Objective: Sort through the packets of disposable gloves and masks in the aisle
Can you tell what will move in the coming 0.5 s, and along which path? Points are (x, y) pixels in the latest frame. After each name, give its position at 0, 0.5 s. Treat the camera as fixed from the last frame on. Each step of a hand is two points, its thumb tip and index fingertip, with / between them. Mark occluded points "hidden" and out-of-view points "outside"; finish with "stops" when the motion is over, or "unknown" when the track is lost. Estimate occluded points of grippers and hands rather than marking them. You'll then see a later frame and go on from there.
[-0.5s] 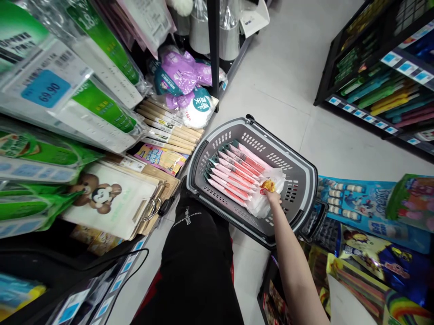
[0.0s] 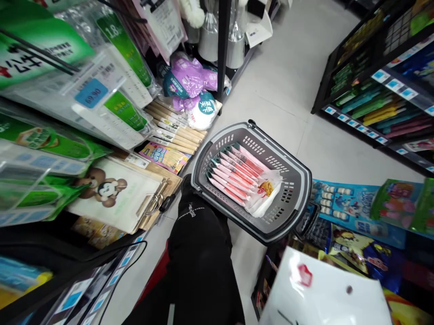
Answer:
white disposable glove packet: (330, 292) (320, 282)

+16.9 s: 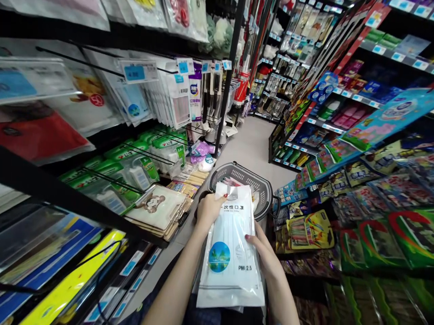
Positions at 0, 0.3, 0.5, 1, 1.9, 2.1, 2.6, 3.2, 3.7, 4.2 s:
stack of face mask packets: (229, 251) (225, 247) (219, 249) (210, 250) (202, 261) (201, 261) (202, 262) (201, 262) (224, 249) (222, 251)
single face mask packet: (231, 247) (227, 244) (222, 242) (248, 246) (234, 251) (233, 250) (234, 249) (235, 249) (316, 231) (260, 240)
right hand: (248, 232)/(249, 217) (245, 236)/(251, 217) (246, 237)/(252, 230) (269, 236)/(270, 246) (248, 243)/(257, 234) (247, 244)/(256, 241) (247, 243)/(253, 244) (247, 243)/(252, 243) (315, 238)/(326, 236) (266, 240)/(267, 236)

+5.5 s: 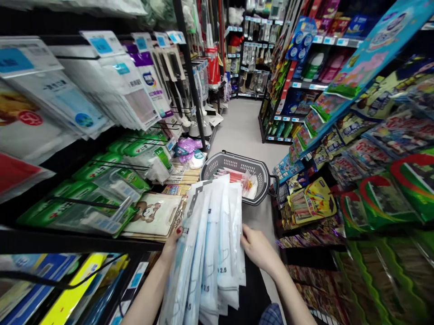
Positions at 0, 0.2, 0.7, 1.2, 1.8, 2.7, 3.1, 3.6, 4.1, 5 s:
stack of face mask packets: (205, 251) (203, 254) (198, 266) (202, 262) (191, 290) (203, 258) (207, 257) (206, 256) (204, 252) (209, 255)
single face mask packet: hidden hidden (189, 265) (263, 224) (223, 258) (269, 215) (276, 227) (254, 230) (241, 232) hidden
right hand: (242, 232)/(238, 229) (246, 229)/(246, 234) (205, 251)/(210, 259) (249, 245)/(256, 254) (230, 239)/(244, 215) (287, 221)/(291, 222) (293, 225)/(297, 227) (268, 222)/(271, 225) (241, 229)/(246, 225) (229, 255)/(243, 253)

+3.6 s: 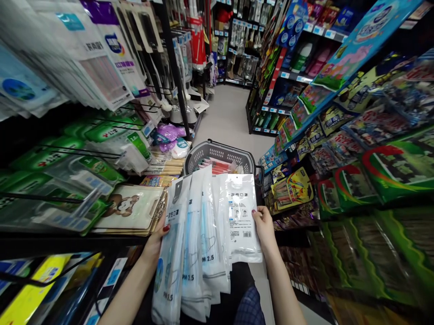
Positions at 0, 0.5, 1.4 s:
single face mask packet: (241, 218) (228, 220) hidden
left hand: (171, 223)/(171, 204) (168, 222)/(170, 213) (181, 222)/(171, 201)
right hand: (254, 210)/(256, 212) (228, 217)/(233, 213) (216, 243)/(230, 241)

